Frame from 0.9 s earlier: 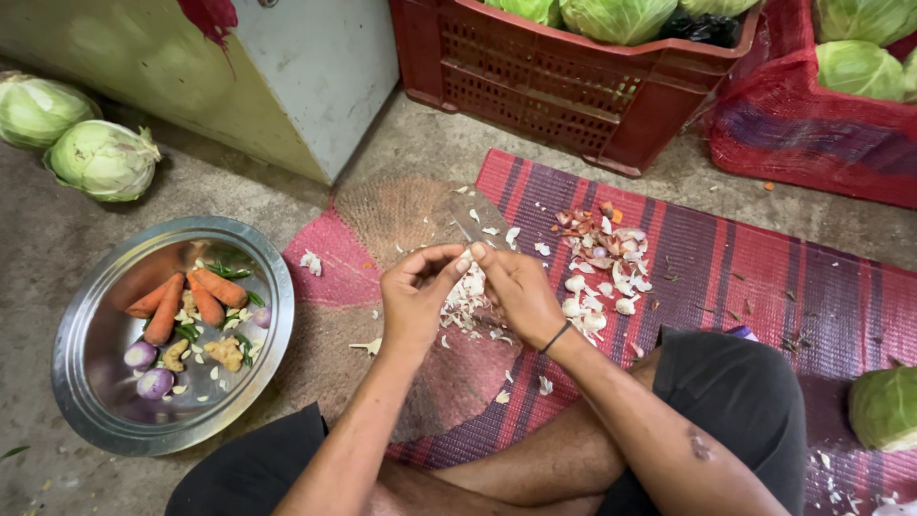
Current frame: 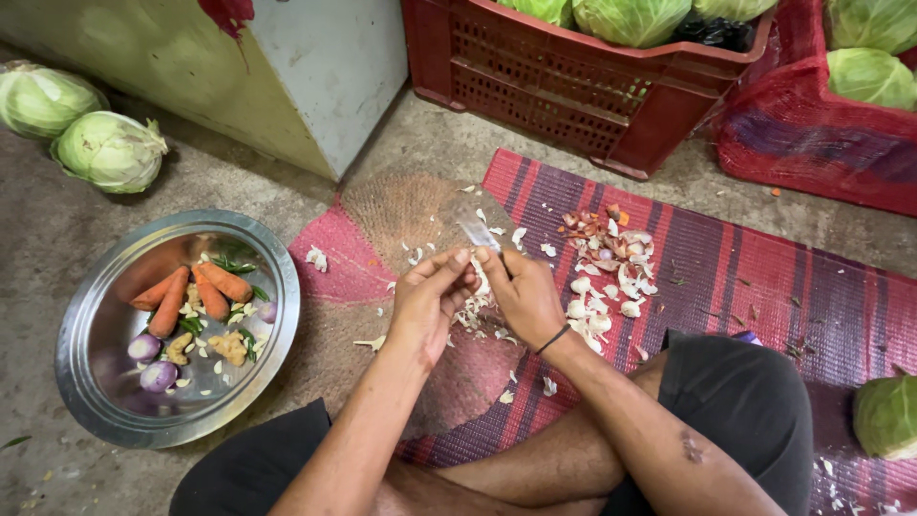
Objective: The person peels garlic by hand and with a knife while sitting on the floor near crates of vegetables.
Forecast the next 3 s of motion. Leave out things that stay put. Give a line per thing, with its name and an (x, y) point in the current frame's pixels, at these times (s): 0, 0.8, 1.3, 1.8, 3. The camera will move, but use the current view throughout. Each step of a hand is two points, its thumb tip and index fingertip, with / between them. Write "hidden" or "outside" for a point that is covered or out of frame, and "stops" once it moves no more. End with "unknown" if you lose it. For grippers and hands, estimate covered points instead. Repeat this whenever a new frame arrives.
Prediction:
left hand: (457, 257)/(464, 256) (461, 259)/(464, 239) (467, 267)/(478, 251) (469, 267)/(476, 252) (476, 274)/(480, 254)
right hand: (483, 254)/(499, 286) (485, 257)/(484, 270) (494, 256)/(484, 270) (493, 253)/(504, 290) (499, 260)/(488, 274)

